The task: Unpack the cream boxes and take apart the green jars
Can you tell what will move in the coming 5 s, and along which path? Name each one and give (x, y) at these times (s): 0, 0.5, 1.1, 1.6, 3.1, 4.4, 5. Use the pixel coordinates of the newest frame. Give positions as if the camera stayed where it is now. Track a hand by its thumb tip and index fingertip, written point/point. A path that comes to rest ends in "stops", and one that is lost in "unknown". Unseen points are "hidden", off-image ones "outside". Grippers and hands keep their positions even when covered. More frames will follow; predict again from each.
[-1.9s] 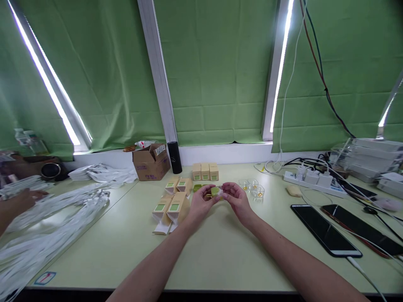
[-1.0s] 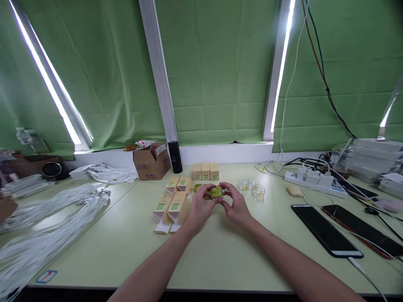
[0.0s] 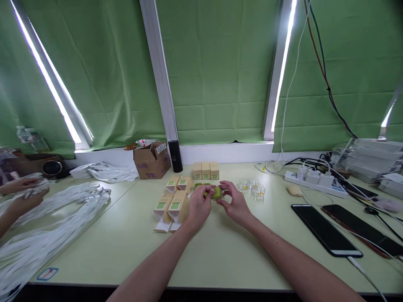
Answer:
green jar shell: (217, 194) (209, 188) (203, 186) (205, 187) (210, 189) (222, 192) (218, 191)
clear plastic jar cover: (222, 193) (221, 191) (221, 186) (240, 175) hidden (251, 192) (251, 192)
white inner cream pot: hidden (215, 190) (209, 186) (211, 187) (216, 189) hidden (223, 192)
left hand: (212, 191)/(214, 194) (206, 182)/(205, 187) (200, 181)/(200, 187) (202, 182)/(201, 187) (211, 188)/(208, 190) (215, 189)/(212, 194) (216, 190)/(213, 189)
right hand: (219, 200)/(220, 184) (224, 198)/(223, 182) (226, 191)/(226, 181) (242, 177)/(243, 178) (229, 193)/(222, 181) (227, 185)/(222, 194) (220, 197)/(222, 188)

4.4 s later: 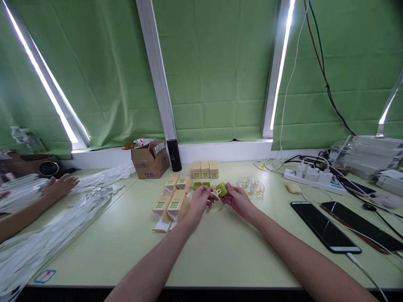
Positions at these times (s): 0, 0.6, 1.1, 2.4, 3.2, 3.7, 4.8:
green jar shell: (221, 190) (217, 190) (216, 192) (215, 191) (217, 191) (218, 189) (212, 185)
white inner cream pot: hidden (223, 190) (221, 192) hidden (223, 191) (223, 188) (233, 180)
left hand: (214, 188)/(211, 192) (215, 189)/(213, 187) (219, 193)/(218, 186) (216, 194)/(221, 189) (219, 196)/(218, 187) (220, 194)/(217, 186) (213, 187)/(210, 182)
right hand: (226, 183)/(221, 193) (219, 196)/(222, 187) (222, 196)/(219, 189) (223, 195)/(217, 189) (224, 192)/(221, 188) (223, 189)/(221, 186) (232, 180)/(232, 176)

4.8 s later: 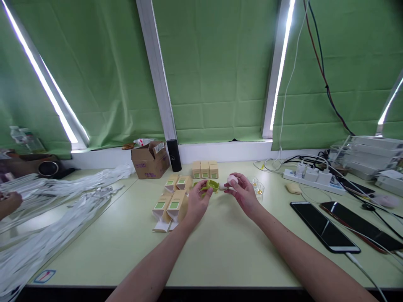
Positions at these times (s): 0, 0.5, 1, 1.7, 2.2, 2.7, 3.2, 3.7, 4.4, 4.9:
green jar shell: (212, 185) (212, 185) (210, 185) (210, 185) (211, 184) (211, 185) (213, 185) (221, 192) stops
white inner cream pot: (232, 180) (231, 183) (222, 186) (223, 190) (224, 190) (224, 191) (224, 191) hidden hidden hidden
left hand: (213, 187)/(210, 182) (212, 187)/(208, 181) (211, 187)/(207, 181) (212, 188)/(207, 181) (211, 188)/(207, 182) (212, 189)/(207, 181) (216, 192)/(209, 181) (223, 196)/(219, 193) (216, 190)/(214, 183) (216, 192)/(217, 189)
right hand: (232, 180)/(232, 176) (228, 187)/(232, 175) (229, 189)/(220, 185) (230, 193)/(222, 189) (231, 194)/(223, 187) (235, 190)/(228, 180) (222, 196)/(220, 183) (222, 199)/(220, 182) (223, 196)/(226, 182) (223, 196)/(226, 182)

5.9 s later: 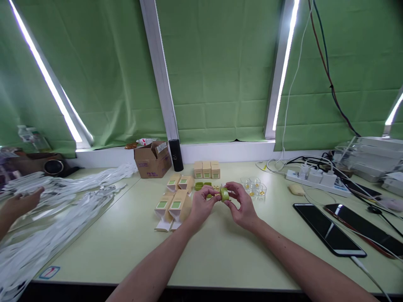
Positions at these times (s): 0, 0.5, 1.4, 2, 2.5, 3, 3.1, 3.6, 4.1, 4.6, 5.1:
green jar shell: (224, 195) (225, 195) (224, 193) (223, 193) (224, 197) (223, 196) (223, 196) (223, 194) (223, 194) (222, 193) (213, 188)
left hand: (222, 196)/(218, 197) (223, 197)/(219, 198) (224, 197)/(223, 187) (224, 200)/(219, 189) (227, 201)/(223, 192) (226, 200)/(224, 190) (226, 200)/(225, 190) (225, 198)/(222, 188) (225, 198)/(222, 188) (224, 198)/(221, 188) (213, 193)/(211, 182)
right hand: (226, 200)/(227, 186) (226, 201)/(227, 188) (228, 201)/(225, 184) (229, 197)/(224, 190) (229, 195)/(222, 196) (230, 194)/(225, 197) stops

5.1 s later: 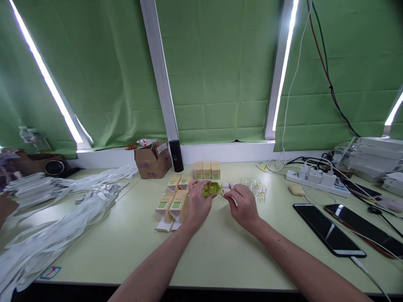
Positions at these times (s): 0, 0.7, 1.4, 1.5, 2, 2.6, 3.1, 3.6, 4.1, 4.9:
green jar shell: (213, 189) (201, 184) (200, 180) (202, 180) (203, 181) (200, 173) (200, 193) (201, 193) (199, 193) (196, 194)
left hand: (213, 193)/(211, 183) (204, 188)/(198, 178) (204, 181)/(201, 179) (202, 179)/(204, 182) (201, 181)/(201, 185) (195, 179)/(198, 185) (193, 192)/(195, 197) (196, 195)/(197, 200) (208, 203)/(210, 207) (216, 210)/(217, 209)
right hand: (229, 193)/(226, 200) (219, 191)/(216, 194) (225, 199)/(222, 202) (224, 206)/(221, 208) (223, 211)/(220, 214) (222, 212)/(220, 214) (222, 211)/(219, 213) (223, 211)/(219, 213) (223, 211)/(220, 214) (224, 176)/(220, 171)

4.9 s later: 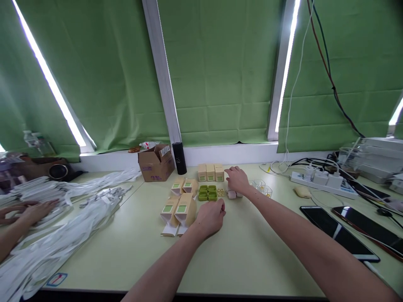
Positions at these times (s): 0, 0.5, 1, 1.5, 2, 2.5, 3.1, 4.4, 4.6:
cream carton with green label: (220, 174) (220, 174) (220, 176) (223, 173) (226, 205) (228, 205) (229, 203) (225, 191) (222, 190)
left hand: (222, 213)/(223, 212) (224, 212)/(225, 211) (224, 212)/(224, 209) (218, 203)/(220, 200) (218, 208)/(220, 190) (217, 208)/(220, 192) (228, 211)/(224, 194) (220, 199)/(220, 194) (218, 198)/(220, 192)
right hand: (229, 178)/(225, 173) (226, 178)/(221, 168) (225, 178)/(222, 172) (226, 173)/(228, 165) (233, 211)/(233, 197) (237, 209)/(239, 205) (240, 205)/(233, 200) (239, 195)/(235, 183) (233, 198)/(229, 182)

